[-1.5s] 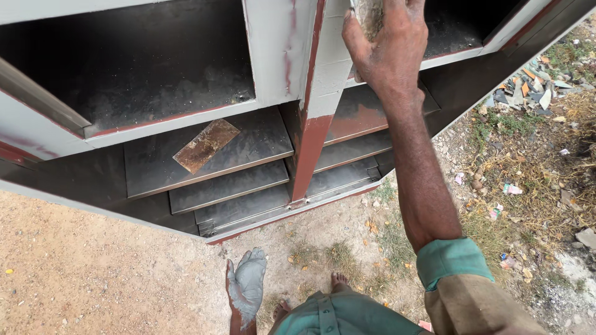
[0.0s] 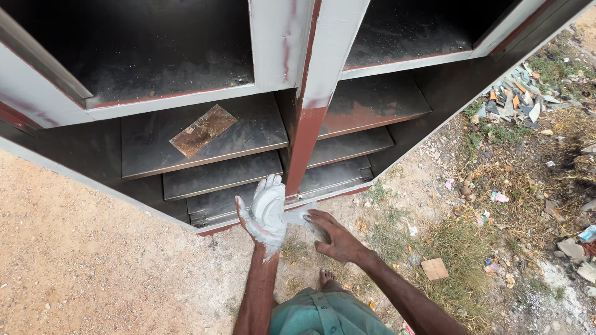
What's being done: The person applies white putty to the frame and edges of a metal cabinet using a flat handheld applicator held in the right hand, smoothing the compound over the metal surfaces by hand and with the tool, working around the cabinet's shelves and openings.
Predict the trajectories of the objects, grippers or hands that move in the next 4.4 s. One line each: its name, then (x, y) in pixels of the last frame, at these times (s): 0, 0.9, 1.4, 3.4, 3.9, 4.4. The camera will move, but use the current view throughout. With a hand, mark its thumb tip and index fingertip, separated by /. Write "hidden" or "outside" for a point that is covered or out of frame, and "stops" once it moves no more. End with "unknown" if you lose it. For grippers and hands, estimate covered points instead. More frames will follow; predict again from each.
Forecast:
putty-coated flat scraper: (304, 219) outside (346, 156) (322, 142) (325, 151) (328, 159)
left hand: (235, 198)/(265, 177) (234, 259)/(251, 236) (251, 229)/(265, 202) (232, 120)/(266, 99) (232, 113)/(266, 97) (246, 123)/(280, 113)
right hand: (317, 245)/(307, 214) outside (364, 166)/(341, 161) (305, 146)/(290, 134) unknown

